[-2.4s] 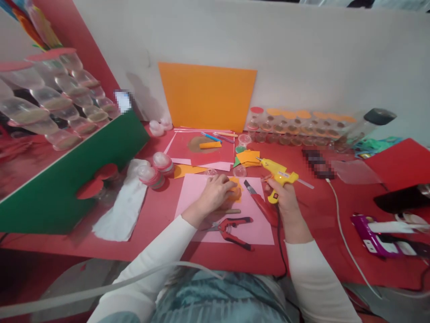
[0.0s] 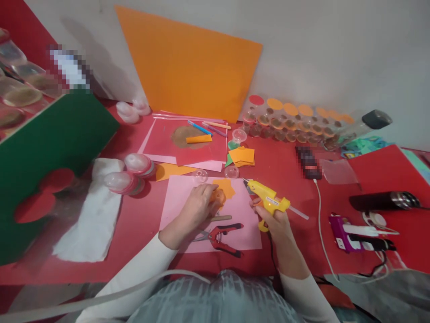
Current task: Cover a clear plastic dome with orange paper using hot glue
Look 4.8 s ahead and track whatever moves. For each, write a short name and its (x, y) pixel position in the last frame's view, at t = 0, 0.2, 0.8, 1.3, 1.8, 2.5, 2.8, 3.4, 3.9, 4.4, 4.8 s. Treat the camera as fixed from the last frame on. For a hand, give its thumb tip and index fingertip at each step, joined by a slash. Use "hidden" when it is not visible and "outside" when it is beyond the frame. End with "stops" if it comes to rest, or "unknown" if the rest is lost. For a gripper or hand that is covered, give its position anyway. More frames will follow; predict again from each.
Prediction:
yellow hot glue gun: (267, 197) (255, 203) (246, 213) (244, 210) (243, 206) (241, 202) (252, 204) (245, 208) (247, 208) (245, 204) (253, 210)
left hand: (218, 200)/(218, 187) (217, 202)/(216, 187) (226, 211)/(218, 203) (222, 201)/(221, 202) (222, 203)/(219, 201) (219, 203)/(218, 198) (221, 205)/(221, 198) (226, 208)/(222, 198) (229, 211)/(222, 199) (228, 211)/(221, 199) (221, 205)/(224, 196)
right hand: (253, 207)/(253, 204) (247, 210)/(248, 207) (240, 218)/(240, 217) (240, 215)/(240, 212) unknown

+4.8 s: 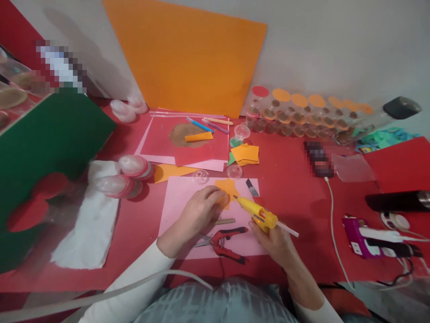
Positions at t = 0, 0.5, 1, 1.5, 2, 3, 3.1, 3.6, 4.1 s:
yellow hot glue gun: (257, 213) (249, 214) (250, 213) (246, 203) (254, 214) (247, 204) (247, 204) (256, 211) (251, 212)
left hand: (222, 207)/(225, 197) (224, 204)/(223, 198) (225, 206)/(223, 201) (231, 211)/(225, 200) (222, 204)/(223, 190) (230, 210)/(224, 201) (225, 205)/(224, 201) (225, 209)/(225, 192) (234, 215)/(225, 200)
right hand: (250, 220)/(251, 224) (245, 218)/(243, 216) (245, 218)/(245, 216) (241, 212)/(243, 214) (247, 221)/(248, 226) (242, 213)/(244, 214) (242, 212)/(244, 214) (250, 218)/(253, 226) (246, 217)/(245, 218)

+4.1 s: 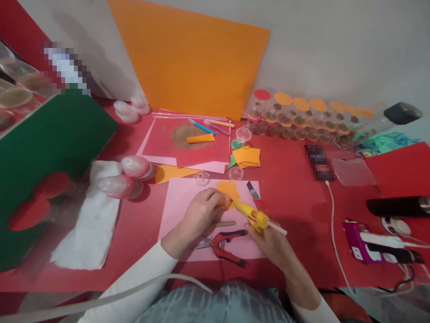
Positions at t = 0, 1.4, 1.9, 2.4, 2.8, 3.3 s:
yellow hot glue gun: (251, 214) (249, 211) (251, 211) (297, 206) (287, 205) (286, 207)
left hand: (234, 218)/(226, 202) (232, 215)/(226, 201) (229, 209)/(226, 199) (213, 219)/(221, 217) outside (166, 281)/(171, 270)
right hand: (247, 220)/(246, 221) (244, 217)/(243, 218) (244, 220)/(243, 223) (287, 217)/(291, 214) (286, 214)/(290, 204) (288, 219)/(293, 209)

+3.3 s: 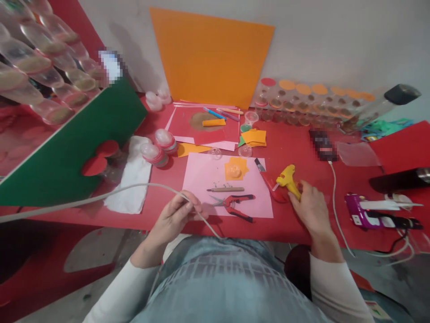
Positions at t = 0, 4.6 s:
left hand: (193, 203)/(193, 207) (233, 275)/(228, 277)
right hand: (290, 189)/(295, 182) (281, 273)/(279, 272)

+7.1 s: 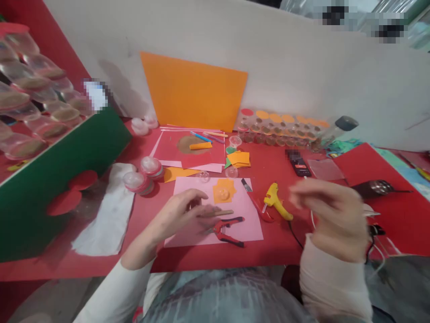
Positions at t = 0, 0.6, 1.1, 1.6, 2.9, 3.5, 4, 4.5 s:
yellow hot glue gun: (275, 199) (275, 198) (309, 191) hidden (246, 206) (242, 204) (249, 203) (248, 207)
left hand: (204, 204)/(205, 202) (221, 200)/(223, 194) (217, 195)/(221, 189) unknown
right hand: (299, 193)/(297, 188) (281, 207)/(279, 197) (300, 199)/(304, 198) unknown

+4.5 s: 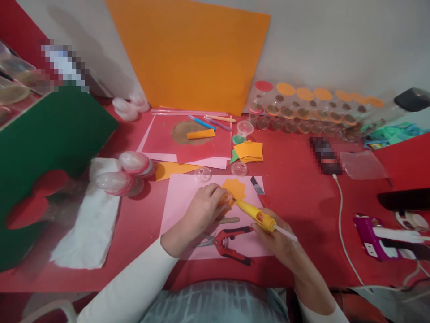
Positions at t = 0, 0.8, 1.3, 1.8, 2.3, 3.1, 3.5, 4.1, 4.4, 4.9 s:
yellow hot glue gun: (256, 215) (261, 214) (316, 227) (270, 214) (256, 207) (273, 204) (357, 223) (306, 204) (305, 209) (282, 194)
left hand: (227, 205)/(226, 197) (230, 208)/(225, 196) (234, 215)/(228, 186) (225, 204)/(224, 189) (226, 203)/(224, 192) (226, 202)/(224, 190) (225, 204)/(224, 185) (203, 184)/(210, 179) (202, 186)/(205, 189) (193, 179)/(191, 167)
right hand: (254, 219)/(252, 217) (259, 218)/(263, 224) (299, 230)/(298, 229) (263, 218)/(265, 222) (253, 211)/(254, 214) (264, 211)/(265, 213) (322, 220)/(315, 217) (283, 208)/(283, 206) (284, 213)/(282, 209) (265, 200)/(262, 198)

